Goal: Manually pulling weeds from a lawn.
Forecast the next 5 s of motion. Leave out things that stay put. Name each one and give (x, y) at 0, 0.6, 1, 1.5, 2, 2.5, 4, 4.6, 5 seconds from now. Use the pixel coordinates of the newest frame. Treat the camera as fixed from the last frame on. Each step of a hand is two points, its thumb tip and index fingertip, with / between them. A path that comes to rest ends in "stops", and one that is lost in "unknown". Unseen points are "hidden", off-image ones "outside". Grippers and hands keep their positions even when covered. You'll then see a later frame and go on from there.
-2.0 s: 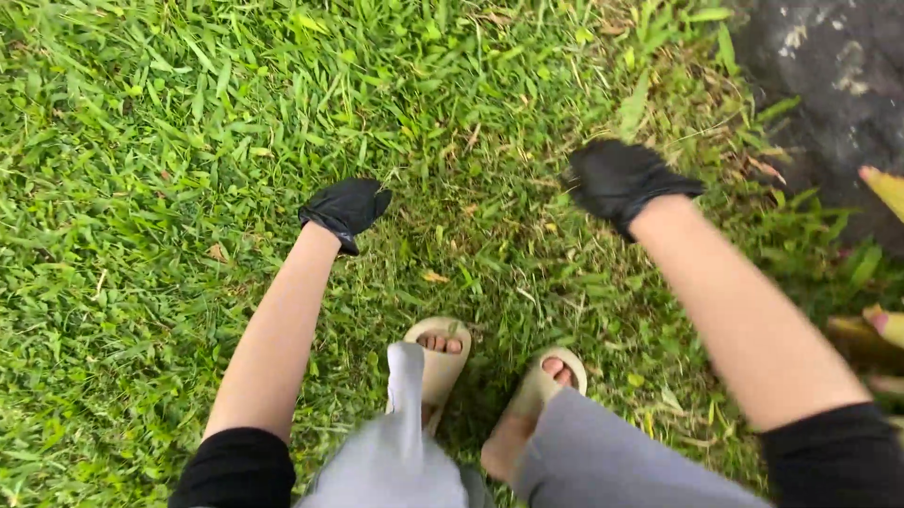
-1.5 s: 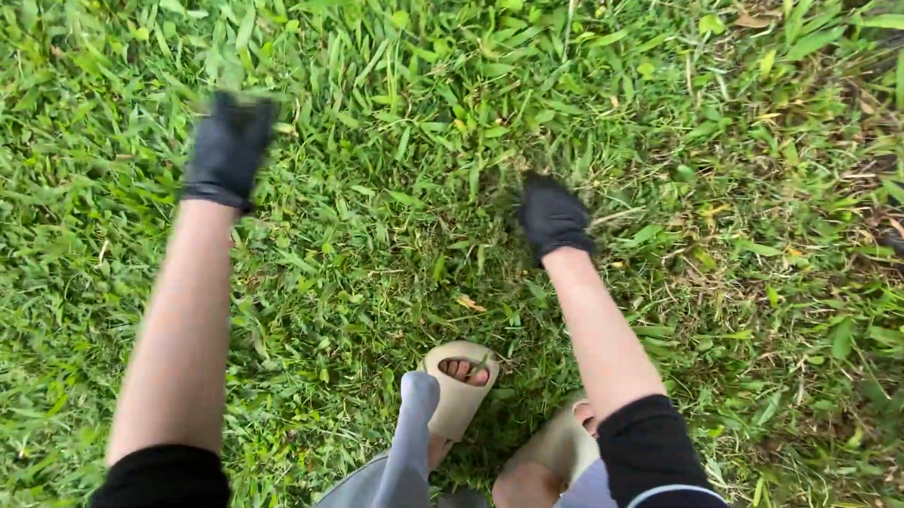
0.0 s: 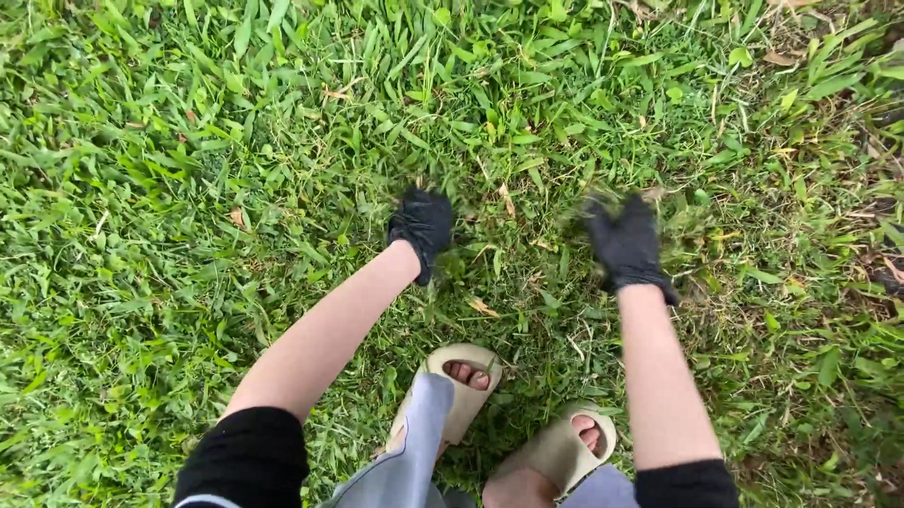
handful of green grass and weeds: (431, 190) (438, 229) (438, 237) (306, 148) (401, 71) (431, 110) (459, 62) (404, 182) (403, 98)
left hand: (443, 219)/(436, 197) (425, 236)/(433, 231) (423, 248)/(430, 235) (353, 165)/(339, 149) (418, 89)/(406, 80) (417, 130)/(415, 112) (452, 84)/(458, 63) (404, 191)/(418, 185) (444, 142)/(403, 92)
right hand: (588, 205)/(623, 192) (499, 199)/(551, 156) (500, 201)/(552, 161) (508, 200)/(560, 159) (500, 197)/(556, 156) (499, 197)/(556, 158) (501, 197)/(549, 168) stops

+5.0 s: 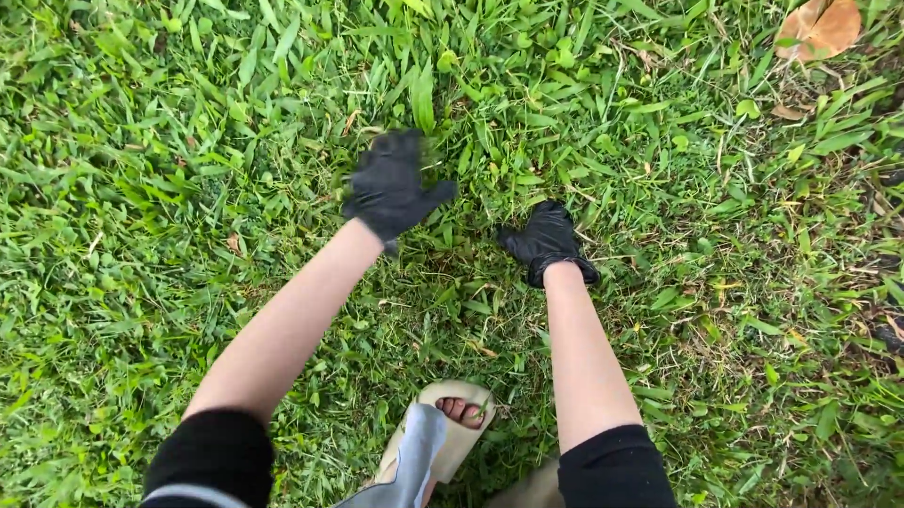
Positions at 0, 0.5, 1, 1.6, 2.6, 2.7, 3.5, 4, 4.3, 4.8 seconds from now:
handful of green grass and weeds: (410, 138) (392, 185) (302, 166) (318, 257) (200, 181) (156, 122) (294, 201) (303, 191) (299, 205) (411, 133)
handful of grass with dry stems: hidden hidden hidden hidden hidden hidden hidden (580, 208) (636, 277) (635, 261)
left hand: (447, 182)/(409, 132) (420, 212)/(406, 212) (347, 191)/(282, 159) (316, 261)/(306, 269) (224, 185)/(233, 189) (195, 142)/(199, 140) (303, 220)/(293, 224) (306, 205)/(301, 213) (303, 216)/(299, 224) (424, 164)/(426, 152)
right hand: (498, 233)/(549, 204) (496, 236)/(550, 205) (500, 236)/(550, 206) (500, 234)/(553, 201) (502, 236)/(551, 201) (501, 237)/(555, 199) (507, 239)/(554, 209) (538, 240)/(563, 202) (621, 289)/(646, 265) (605, 281)/(646, 254)

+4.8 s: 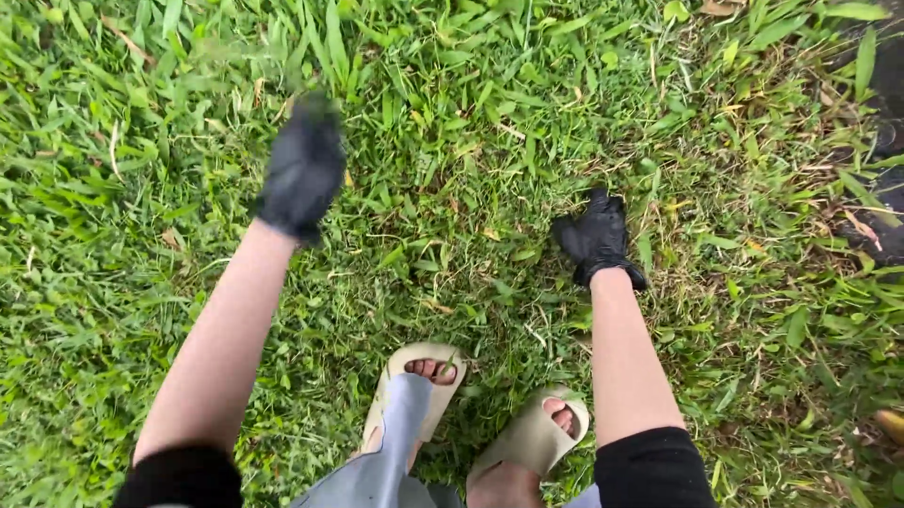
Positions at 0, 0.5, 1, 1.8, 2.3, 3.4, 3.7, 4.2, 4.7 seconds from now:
handful of green grass and weeds: (314, 93) (396, 129) (372, 146) (322, 179) (290, 150) (347, 118) (348, 132) (365, 232) (416, 49)
left hand: (334, 125)/(338, 113) (429, 160)/(417, 170) (460, 129)/(432, 22) (342, 189)/(319, 172) (311, 181)/(289, 171) (359, 149)/(346, 137) (360, 160)/(344, 148) (352, 244)/(344, 226) (429, 85)/(396, 62)

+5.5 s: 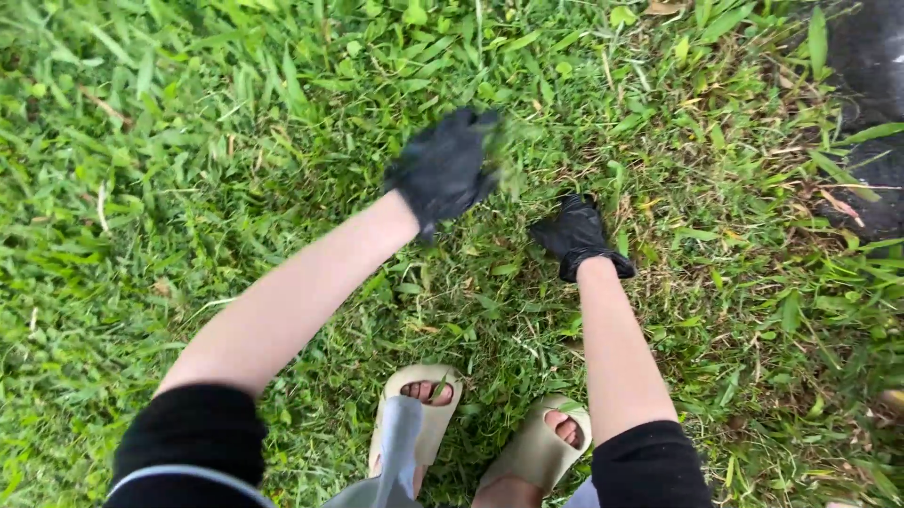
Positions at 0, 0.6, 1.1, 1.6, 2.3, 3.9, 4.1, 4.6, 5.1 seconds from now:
handful of green grass and weeds: (500, 152) (528, 160) (402, 223) (360, 214) (359, 209) (467, 262) (462, 265) (439, 310) (382, 48)
handful of grass with dry stems: hidden hidden (570, 219) (546, 123) (587, 249) (585, 252) (551, 232) (576, 262) (804, 178)
left hand: (502, 162)/(502, 127) (526, 186)/(537, 189) (399, 250)/(388, 247) (364, 243)/(358, 232) (362, 245)/(350, 233) (454, 276)/(454, 248) (433, 272)/(426, 262) (416, 307)/(426, 299) (399, 95)/(408, 50)
right hand: (533, 228)/(562, 202) (538, 228)/(551, 212) (554, 226)/(574, 200) (517, 139)/(553, 116) (584, 245)/(601, 243) (523, 233)/(543, 214) (537, 244)/(542, 219) (565, 272)/(567, 256) (761, 182)/(780, 184)

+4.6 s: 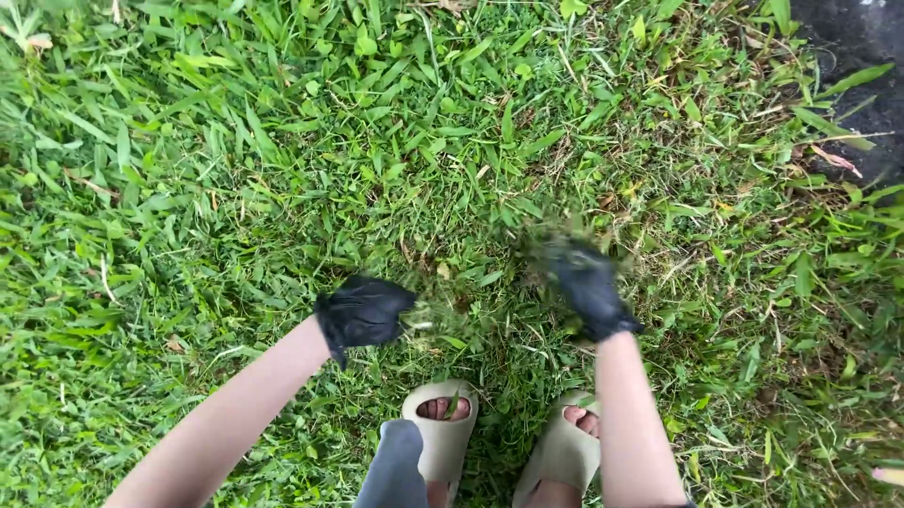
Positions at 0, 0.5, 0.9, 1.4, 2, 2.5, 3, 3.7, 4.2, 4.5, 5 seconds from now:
handful of green grass and weeds: (428, 316) (292, 71) hidden hidden hidden hidden hidden hidden hidden hidden hidden
handful of grass with dry stems: (562, 243) (777, 115) (658, 161) outside (890, 419) hidden hidden hidden hidden hidden hidden
clump of leafy weeds and grass: hidden hidden hidden hidden hidden hidden hidden hidden (741, 285) (785, 315) (768, 270)
left hand: (404, 316)/(414, 307) (318, 114)/(322, 67) (438, 188)/(414, 123) (432, 177)/(413, 133) (569, 295)/(547, 232) (796, 402)/(788, 276) (765, 388)/(733, 270) (641, 228)/(632, 163) (611, 227)/(611, 157) (641, 261)/(682, 216) (605, 227)/(588, 216)
right hand: (552, 255)/(553, 238) (732, 127)/(754, 125) (645, 164)/(667, 163) (846, 290)/(857, 260) (785, 434)/(828, 399) outside outside (814, 314)/(864, 268) (726, 290)/(730, 290) (793, 316)/(785, 322) (712, 275)/(758, 260)

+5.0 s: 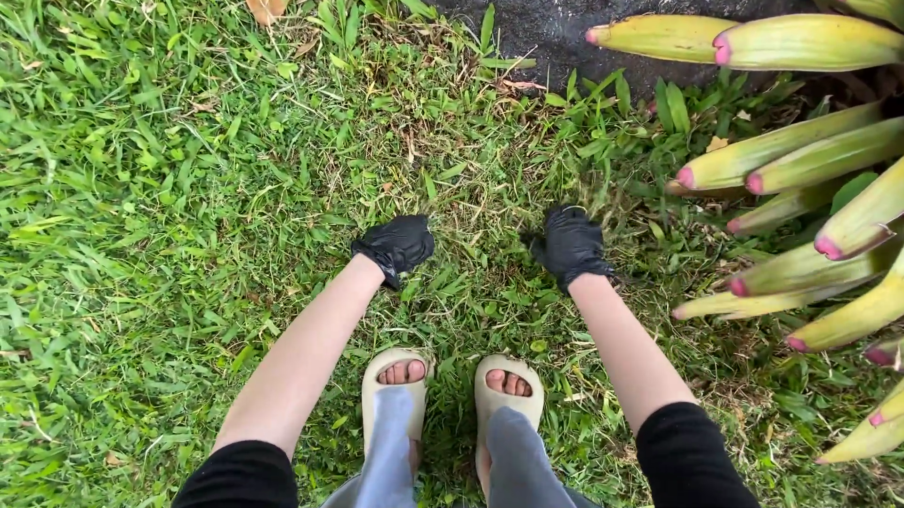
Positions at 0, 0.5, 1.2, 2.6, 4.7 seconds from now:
clump of leafy weeds and grass: (565, 209) (606, 189) (602, 214) (541, 214) (573, 228)
left hand: (432, 237)/(423, 233) (385, 228)/(387, 237) (389, 225)/(382, 215) (416, 251)/(391, 223) (496, 257)/(484, 241)
right hand: (526, 233)/(556, 204) (554, 199)/(593, 172) (600, 254)/(596, 241) (543, 237)/(533, 226) (528, 262)/(527, 237)

